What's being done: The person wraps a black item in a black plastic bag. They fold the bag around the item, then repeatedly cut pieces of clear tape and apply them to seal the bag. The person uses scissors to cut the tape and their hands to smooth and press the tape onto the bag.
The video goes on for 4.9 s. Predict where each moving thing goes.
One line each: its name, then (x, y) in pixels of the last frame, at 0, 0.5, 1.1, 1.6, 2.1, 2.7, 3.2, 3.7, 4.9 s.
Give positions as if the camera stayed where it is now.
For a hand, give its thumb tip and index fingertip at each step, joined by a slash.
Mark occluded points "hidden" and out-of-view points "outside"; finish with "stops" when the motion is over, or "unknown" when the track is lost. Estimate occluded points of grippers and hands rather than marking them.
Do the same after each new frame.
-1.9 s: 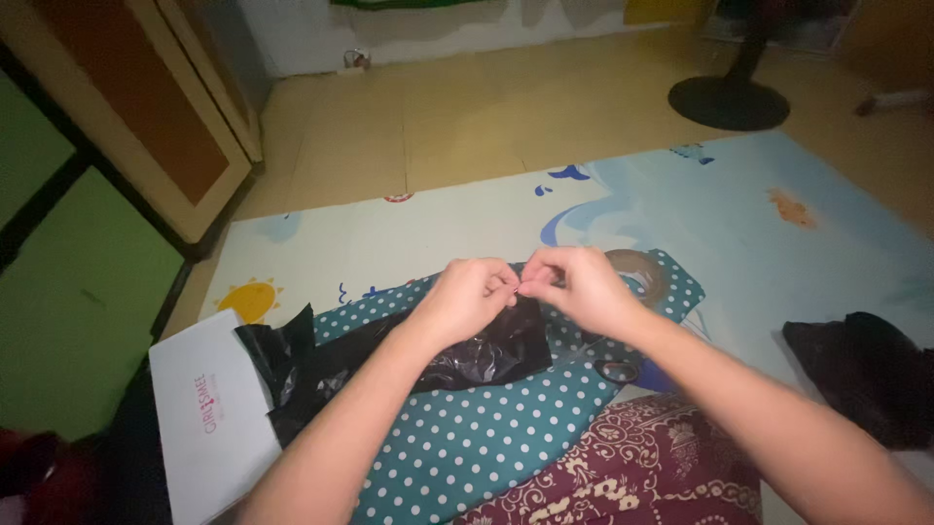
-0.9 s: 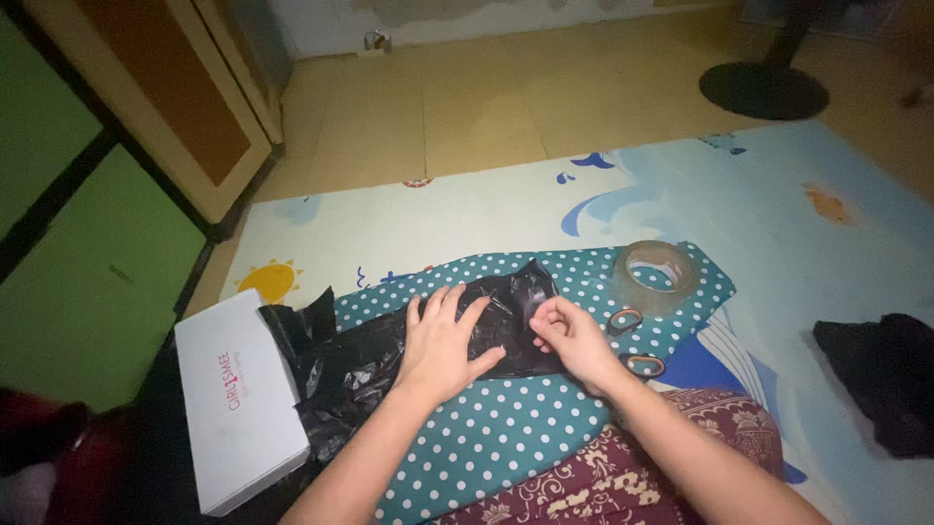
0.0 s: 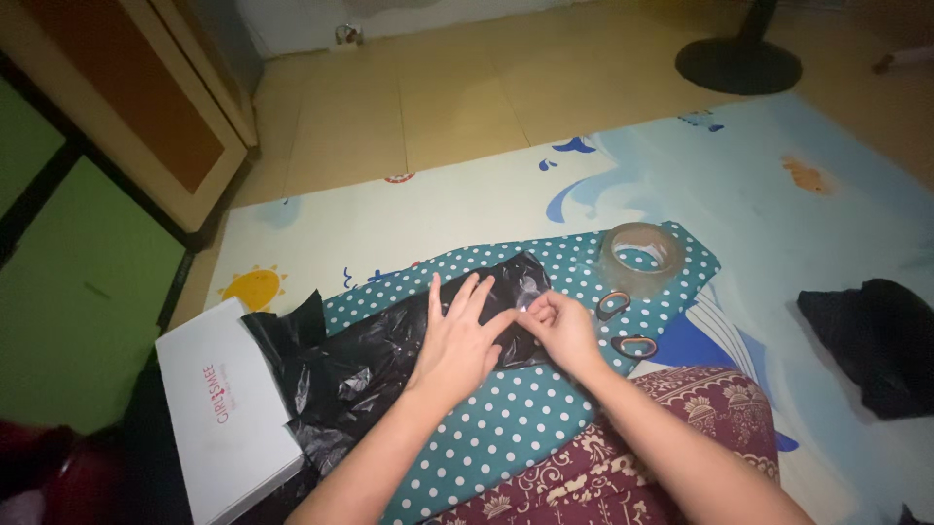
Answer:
scissors with black and orange handles: (616, 327) (616, 327) (616, 327) (616, 327) (616, 327) (616, 327) (616, 327) (613, 335) (653, 213)
left hand: (493, 353)/(512, 311) (495, 348)/(506, 323) (416, 313)/(433, 285) (377, 387)/(364, 329) (333, 400)/(311, 385) (321, 402)/(310, 388) (298, 414)/(302, 391) (534, 322)/(539, 301) (579, 261)/(572, 258)
right hand: (518, 317)/(531, 319) (520, 320)/(536, 316) (512, 310)/(529, 291) (429, 370)/(413, 322) (447, 353)/(436, 305) (446, 355)/(435, 308) (476, 342)/(461, 297) (621, 350)/(607, 315) (664, 234)/(659, 212)

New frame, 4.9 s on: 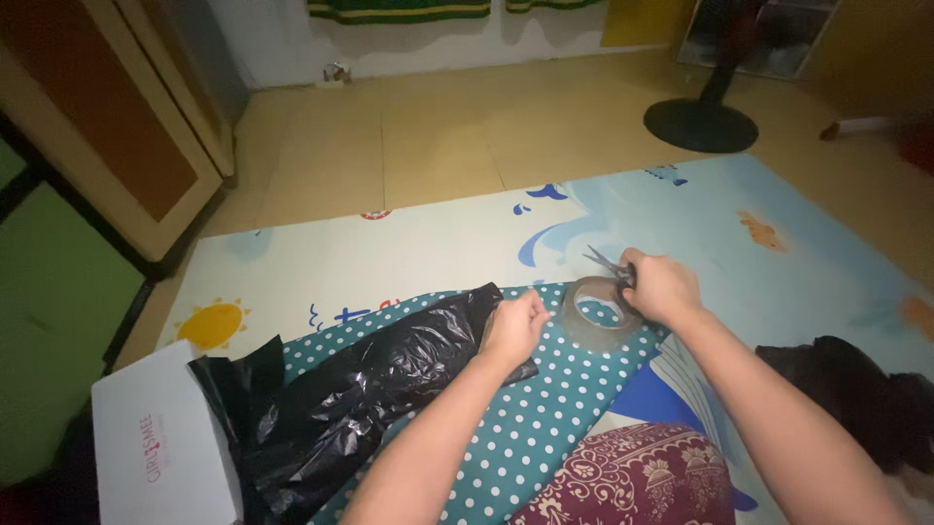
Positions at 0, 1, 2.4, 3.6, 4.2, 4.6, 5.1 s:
scissors with black and orange handles: (619, 271) (551, 284) (578, 399) stops
roll of clear tape: (601, 312) (590, 328) stops
piece of clear tape: hidden hidden (522, 317) (527, 306) (544, 311) (590, 288) (397, 367)
left hand: (546, 316)/(540, 312) (529, 324)/(525, 323) (519, 315)/(516, 321) (516, 317)/(522, 310) (496, 312)/(495, 286) (493, 328)/(500, 301) (238, 478)/(229, 445)
right hand: (630, 291)/(626, 269) (564, 292)/(567, 289) (572, 362)/(557, 333) (528, 311)/(530, 294) (560, 312)/(562, 301) (599, 292)/(594, 276) (413, 383)/(402, 360)

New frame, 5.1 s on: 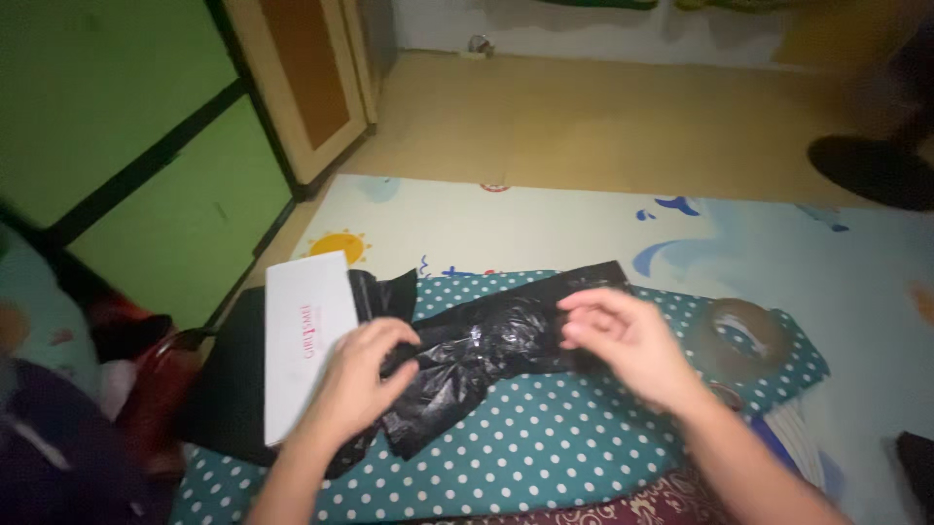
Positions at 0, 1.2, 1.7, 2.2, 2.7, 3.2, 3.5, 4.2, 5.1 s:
black plastic-wrapped package: (499, 338) (529, 335) (528, 337) (533, 334) (533, 333) (530, 335) (532, 330) (535, 321) (536, 343)
piece of clear tape: (559, 315) (514, 325) (510, 327) (483, 349) (466, 366) (455, 338) (454, 336) hidden hidden
left hand: (413, 366)/(412, 337) (419, 392)/(420, 393) (439, 384)/(442, 369) (465, 406)/(430, 362) (458, 393)/(439, 362) (478, 402)/(433, 363) (476, 403)/(430, 360) (488, 388)/(466, 335) (550, 381)/(568, 334)
right hand: (573, 332)/(563, 310) (533, 314)/(515, 309) (526, 325)/(511, 314) (502, 369)/(485, 346) (485, 388)/(467, 357) (476, 377)/(457, 340) (468, 356)/(454, 328) (526, 310)/(526, 282) (614, 367)/(595, 344)

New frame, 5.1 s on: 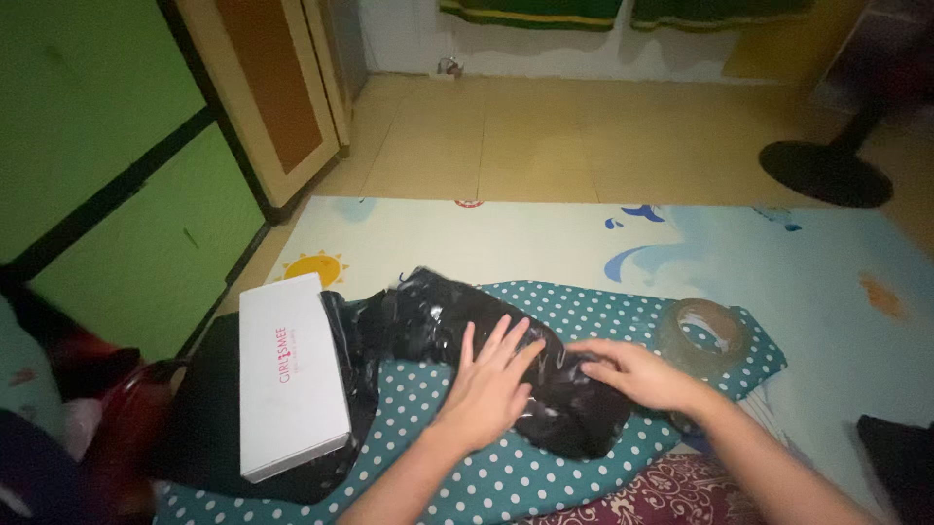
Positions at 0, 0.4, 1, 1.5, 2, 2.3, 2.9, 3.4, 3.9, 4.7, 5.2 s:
black plastic-wrapped package: (511, 354) (505, 355) (504, 339) (502, 334) (502, 332) (508, 330) (517, 326) (512, 324) (497, 325) stops
scissors with black and orange handles: (675, 401) (675, 401) (675, 401) (675, 401) (675, 401) (675, 401) (675, 401) (675, 390) (746, 347) (733, 297) (715, 299)
left hand: (525, 391)/(539, 343) (484, 430)/(497, 421) (464, 402)/(464, 401) (454, 362)/(455, 362) (461, 360)/(458, 354) (462, 354)/(453, 342) (559, 344)/(560, 339) (560, 323)/(562, 316) (649, 318)/(648, 291) (636, 310)/(637, 313) (626, 313)/(623, 312)
right hand: (587, 373)/(568, 352) (593, 410)/(545, 400) (558, 432)/(532, 412) (526, 360)/(522, 355) (532, 350)/(528, 351) (540, 346)/(535, 353) (562, 348)/(560, 340) (686, 411)/(673, 376) (731, 365)/(711, 329) (728, 318)/(740, 299) (723, 319)/(723, 288)

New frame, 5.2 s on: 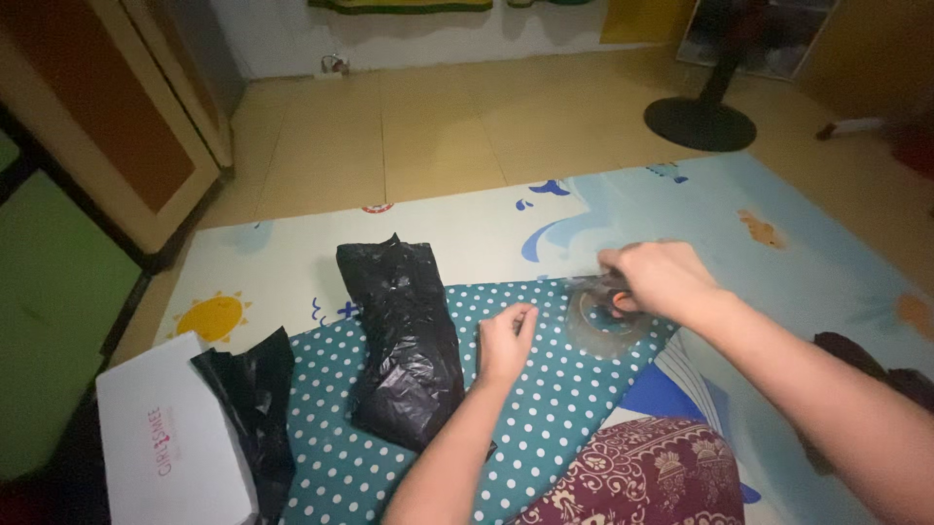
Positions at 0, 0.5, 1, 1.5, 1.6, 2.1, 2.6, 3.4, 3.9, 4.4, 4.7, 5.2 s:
black plastic-wrapped package: (406, 343) (406, 343) (406, 343) (406, 343) (406, 343) (406, 343) (406, 343) (406, 343) (399, 365) (394, 331) (393, 336) (401, 359)
scissors with black and orange handles: (610, 286) (558, 284) (553, 282) (559, 286) (575, 293) (560, 415) (554, 427) stops
piece of clear tape: hidden hidden hidden hidden (524, 301) (525, 294) (507, 310) (491, 297) (424, 407) (419, 305) (438, 297) (476, 321)
left hand: (533, 311)/(532, 309) (534, 312)/(532, 310) (531, 312)/(531, 309) (525, 309)/(526, 306) (518, 303)/(520, 303) (520, 299)/(520, 291) (496, 322)/(501, 309) (345, 336)/(363, 312) (341, 461)/(346, 430) (353, 374)/(350, 369) (357, 378)/(352, 371) (354, 436)/(360, 422)
right hand: (621, 305)/(617, 273) (577, 289)/(582, 294) (571, 284)/(577, 289) (581, 284)/(583, 284) (599, 289)/(599, 287) (583, 414)/(555, 375) (562, 390)/(557, 365) (494, 316)/(486, 292) (453, 475)/(430, 417) (426, 371)/(435, 308) (430, 370)/(453, 304) (469, 405)/(494, 328)

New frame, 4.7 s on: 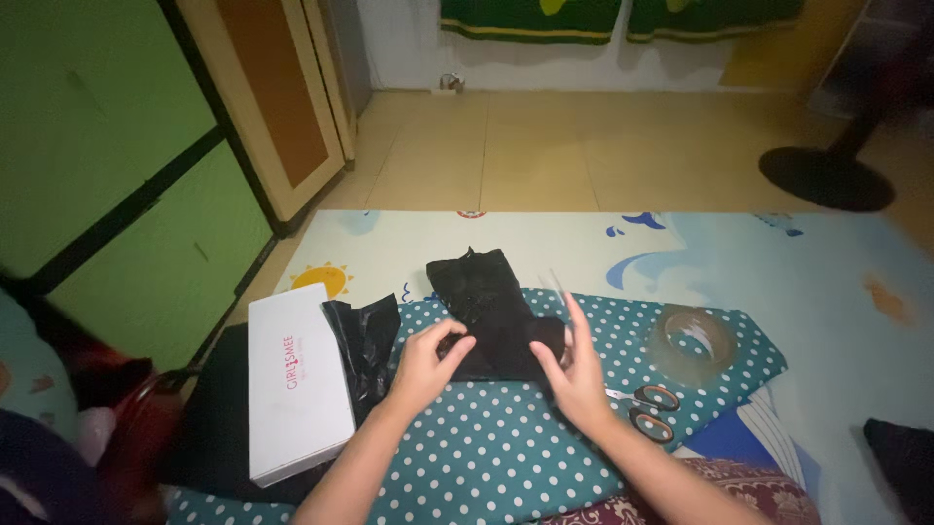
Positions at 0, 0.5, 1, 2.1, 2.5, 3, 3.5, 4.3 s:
black plastic-wrapped package: (489, 321) (493, 342) (497, 352) (499, 349) (496, 348) (498, 346) (490, 334) (492, 326)
piece of clear tape: (555, 283) (583, 311) (569, 331) (558, 345) (561, 351) (555, 357) (548, 318) (555, 313)
left hand: (469, 341)/(463, 335) (461, 388)/(466, 379) (452, 399)/(469, 399) (463, 412)/(466, 390) (449, 393)/(457, 388) (469, 415)/(466, 404) (466, 367)/(460, 366) (464, 366)/(508, 348)
right hand: (536, 345)/(567, 291) (564, 385)/(599, 320) (577, 390)/(582, 332) (574, 397)/(570, 347) (581, 386)/(572, 350) (567, 402)/(561, 357) (548, 351)/(553, 316) (552, 345)/(563, 308)

